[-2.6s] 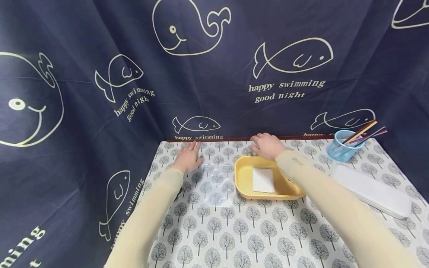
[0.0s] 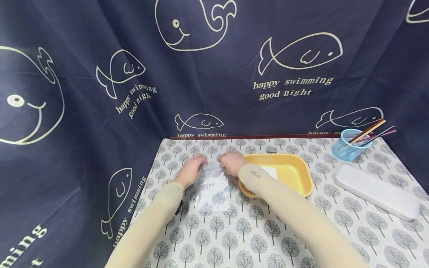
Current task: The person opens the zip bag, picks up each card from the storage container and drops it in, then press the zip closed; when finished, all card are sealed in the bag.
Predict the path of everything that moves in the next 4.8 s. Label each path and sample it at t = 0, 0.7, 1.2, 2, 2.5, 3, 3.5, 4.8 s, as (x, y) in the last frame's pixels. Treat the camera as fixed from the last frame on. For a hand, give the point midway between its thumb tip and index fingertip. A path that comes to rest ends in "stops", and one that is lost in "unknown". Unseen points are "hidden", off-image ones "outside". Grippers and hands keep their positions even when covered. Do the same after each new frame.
clear plastic zip bag: (212, 187) (217, 186) (219, 183) (225, 185) (225, 184) (225, 184) (227, 189) (229, 187)
left hand: (208, 166) (209, 167) (209, 163) (222, 161) (223, 163) (225, 166) (228, 169) (228, 172)
right hand: (225, 166) (232, 167) (233, 167) (238, 176) (233, 180) (230, 176) (231, 175) (234, 174)

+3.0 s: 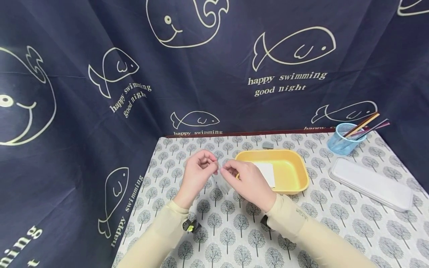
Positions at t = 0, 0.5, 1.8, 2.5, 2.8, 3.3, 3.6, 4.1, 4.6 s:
clear plastic zip bag: (221, 181) (223, 185) (225, 184) (223, 172) (221, 171) (221, 171) (220, 171) stops
left hand: (221, 163) (224, 166) (224, 169) (217, 176) (214, 180) (212, 184) (210, 174) (211, 157) (211, 156)
right hand: (226, 172) (227, 172) (230, 171) (236, 164) (238, 160) (238, 160) (233, 163) (229, 164) (229, 164)

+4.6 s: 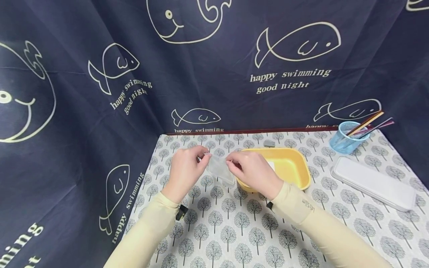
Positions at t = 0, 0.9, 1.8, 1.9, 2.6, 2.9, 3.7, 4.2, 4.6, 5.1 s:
clear plastic zip bag: (219, 168) (218, 156) (219, 161) stops
left hand: (213, 154) (208, 147) (204, 154) (205, 154) (204, 156) (204, 160) (209, 161) (210, 158) (210, 155) (210, 154)
right hand: (231, 163) (235, 163) (241, 165) (240, 165) (239, 165) (240, 168) (238, 165) (237, 166) (238, 167) (248, 160)

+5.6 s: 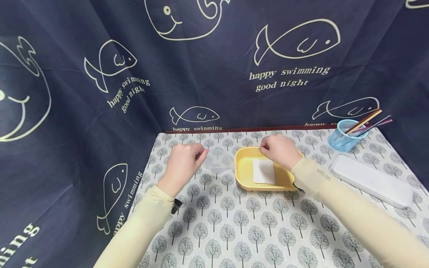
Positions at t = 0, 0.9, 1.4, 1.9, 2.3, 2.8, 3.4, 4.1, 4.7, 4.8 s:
thin white card: (263, 171) (263, 171) (262, 172) (261, 173) (262, 173) (262, 173) (263, 173) (261, 166) (253, 141) (250, 139)
right hand: (265, 149) (271, 167) (271, 172) (270, 173) (271, 172) (271, 171) (274, 164) (276, 159) (275, 143) (274, 142)

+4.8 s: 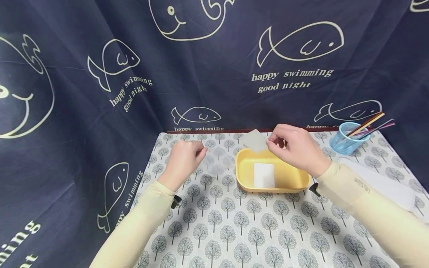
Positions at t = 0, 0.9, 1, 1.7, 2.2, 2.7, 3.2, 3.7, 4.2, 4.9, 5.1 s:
thin white card: (255, 141) (227, 153) (226, 155) (223, 159) (221, 162) (220, 163) (221, 163) stops
left hand: (208, 151) (212, 150) (212, 151) (217, 151) (219, 152) (221, 151) (221, 151) (218, 150) stops
right hand: (276, 144) (248, 156) (246, 157) (234, 161) (232, 165) (230, 168) (233, 168) (235, 155) (256, 149) (272, 171) (272, 175)

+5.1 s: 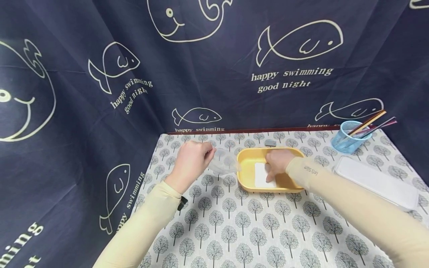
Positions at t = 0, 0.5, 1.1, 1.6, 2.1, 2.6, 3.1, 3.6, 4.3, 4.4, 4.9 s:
thin white card: (265, 176) (264, 175) (265, 174) (267, 175) (268, 170) (261, 149) (253, 140) (242, 154) (234, 166) (232, 166) (229, 165)
right hand: (273, 175) (274, 175) (274, 168) (278, 167) (278, 161) (277, 145) (272, 139) (258, 151) (246, 161) (244, 162) (237, 163)

